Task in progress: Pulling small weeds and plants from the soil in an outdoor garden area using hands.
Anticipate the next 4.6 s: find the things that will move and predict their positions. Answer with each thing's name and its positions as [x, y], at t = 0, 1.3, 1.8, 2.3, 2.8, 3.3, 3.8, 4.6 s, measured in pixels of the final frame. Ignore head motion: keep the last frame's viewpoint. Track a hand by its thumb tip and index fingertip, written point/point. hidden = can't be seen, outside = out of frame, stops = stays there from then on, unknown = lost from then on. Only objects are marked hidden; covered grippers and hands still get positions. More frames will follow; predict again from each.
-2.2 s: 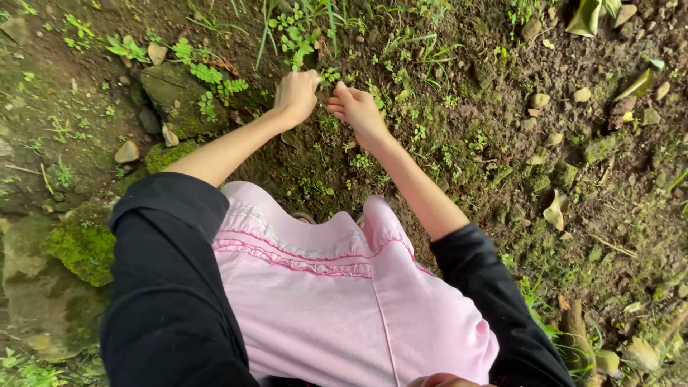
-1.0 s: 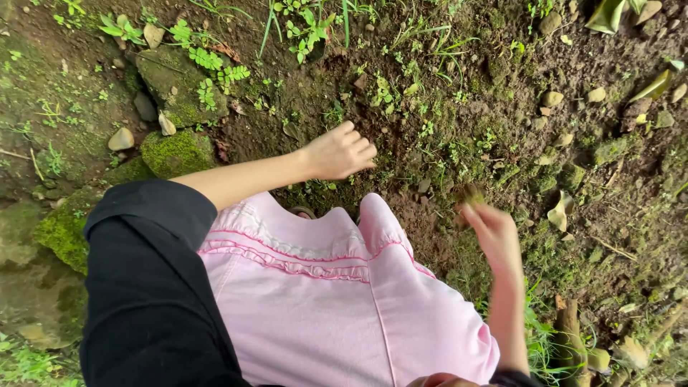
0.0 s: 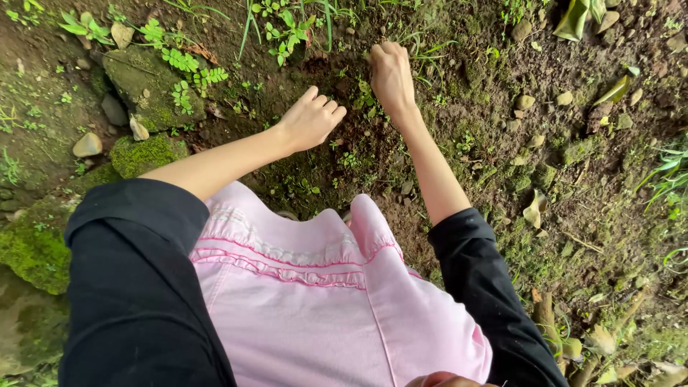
small broad-leaved weed: [365, 97] [365, 97] [365, 97] [365, 97] [380, 100] [369, 89] [363, 115] hidden
left hand: [325, 116]/[331, 112] [332, 137]/[335, 133] [328, 168]/[338, 166] [347, 122]/[341, 111] [351, 97]/[354, 91] [345, 100]/[354, 102] [352, 116]/[360, 115] [371, 109]/[373, 110]

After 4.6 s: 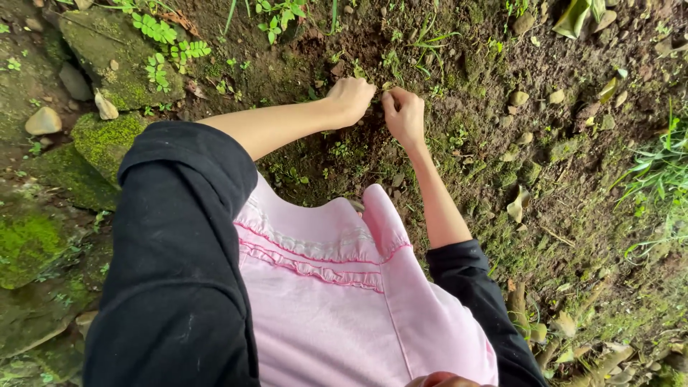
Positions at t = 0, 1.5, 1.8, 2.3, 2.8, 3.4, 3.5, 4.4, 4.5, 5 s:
small broad-leaved weed: hidden hidden hidden [351, 72] [335, 69] [324, 64] [329, 66] hidden hidden hidden
left hand: [359, 97]/[361, 98] [379, 94]/[370, 88] [362, 70]/[359, 84] [349, 71]/[351, 70] [337, 66]/[338, 69] [328, 71]/[330, 74] [326, 75]/[332, 78] [469, 230]/[474, 196] [444, 190]/[451, 174] [372, 84]/[377, 91]
right hand: [388, 94]/[384, 109] [428, 238]/[436, 237] [431, 234]/[438, 233] [392, 114]/[396, 98] [377, 93]/[370, 84] [434, 59]/[420, 52] [444, 41]/[441, 45] [502, 226]/[512, 224] [484, 179]/[490, 168] [418, 100]/[413, 96]

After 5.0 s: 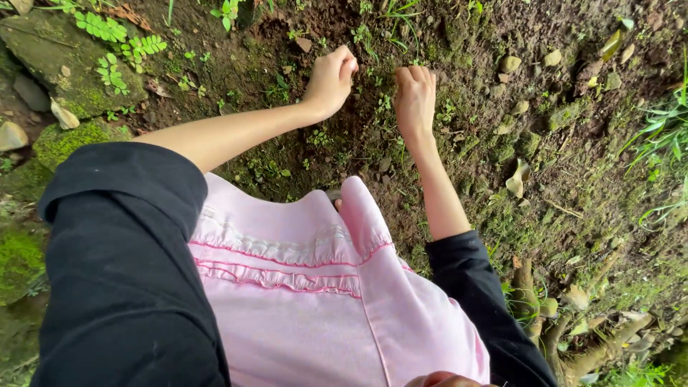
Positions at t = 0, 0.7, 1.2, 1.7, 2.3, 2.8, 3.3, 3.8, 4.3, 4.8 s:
left hand: [352, 65]/[357, 72] [360, 66]/[363, 74] [399, 111]/[403, 116] [410, 237]/[430, 233] [390, 135]/[390, 132] [377, 80]/[371, 84] [391, 49]/[385, 57] [430, 200]/[461, 212] [335, 153]/[333, 151] [288, 179]/[271, 153]
right hand: [403, 77]/[397, 73] [407, 97]/[400, 97] [477, 242]/[486, 237] [388, 143]/[393, 123] [400, 140]/[391, 137] [467, 230]/[467, 232] [462, 232]/[463, 233] [497, 206]/[518, 198] [382, 111]/[386, 98] [386, 99]/[387, 104]

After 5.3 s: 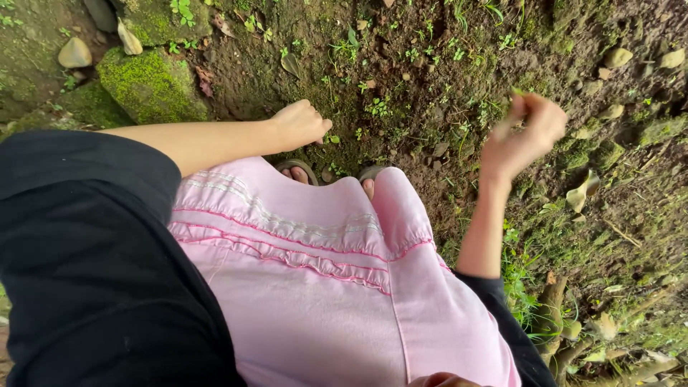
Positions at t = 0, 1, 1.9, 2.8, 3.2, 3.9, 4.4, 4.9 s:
tiny green seedling cluster: [378, 108] [378, 108] [378, 108] [378, 113] [380, 109] [504, 229] hidden hidden
left hand: [319, 143]/[314, 126] [324, 144]/[321, 143] [524, 267]/[524, 266] [331, 127]/[324, 123] [344, 102]/[330, 83] [357, 85]/[358, 89] [517, 217]/[542, 218] [425, 42]/[431, 42]
right hand: [519, 94]/[516, 96] [492, 236]/[495, 241] [520, 276]/[529, 287] [371, 114]/[371, 106] [384, 105]/[380, 103] [510, 229]/[510, 235] [503, 242]/[517, 240] [486, 138]/[490, 112]

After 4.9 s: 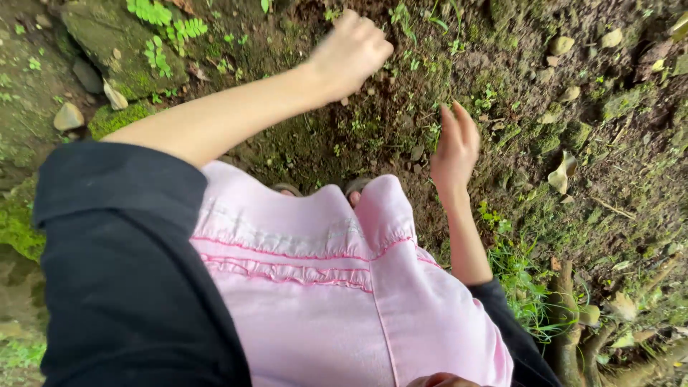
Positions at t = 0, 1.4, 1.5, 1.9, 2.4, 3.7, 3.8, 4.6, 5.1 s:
thin grass tuft: hidden [435, 15] [430, 17] outside [469, 67] hidden hidden hidden hidden
left hand: [373, 51]/[379, 50] [420, 8]/[423, 22] [410, 12]/[419, 20] outside/[410, 8] [460, 69]/[455, 87] [417, 82]/[432, 76] [411, 64]/[425, 57] [388, 37]/[382, 19] [389, 23]/[380, 28]
right hand: [448, 129]/[445, 104] [497, 151]/[496, 152] [500, 178]/[498, 180] [513, 205]/[516, 206] [480, 179]/[480, 179] outside/[490, 2] [489, 1]/[490, 4] [487, 234]/[508, 232] [443, 149]/[462, 135]

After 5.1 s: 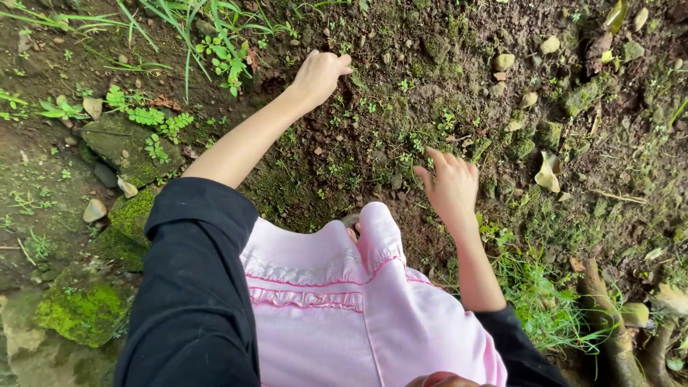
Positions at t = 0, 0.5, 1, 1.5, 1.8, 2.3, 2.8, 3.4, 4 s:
left hand: [347, 68]/[340, 74] [337, 51]/[338, 60] [345, 56]/[341, 74] [482, 230]/[483, 226] [443, 214]/[457, 206] [380, 105]/[371, 90] [376, 98]/[380, 100] [467, 205]/[460, 197] [410, 109]/[404, 105]
right hand: [415, 165]/[431, 149] [354, 85]/[358, 78] [385, 73]/[379, 69] [522, 235]/[530, 231] [488, 209]/[496, 199] [419, 131]/[421, 128] [444, 128]/[441, 125] [510, 235]/[518, 231] [442, 122]/[453, 110]

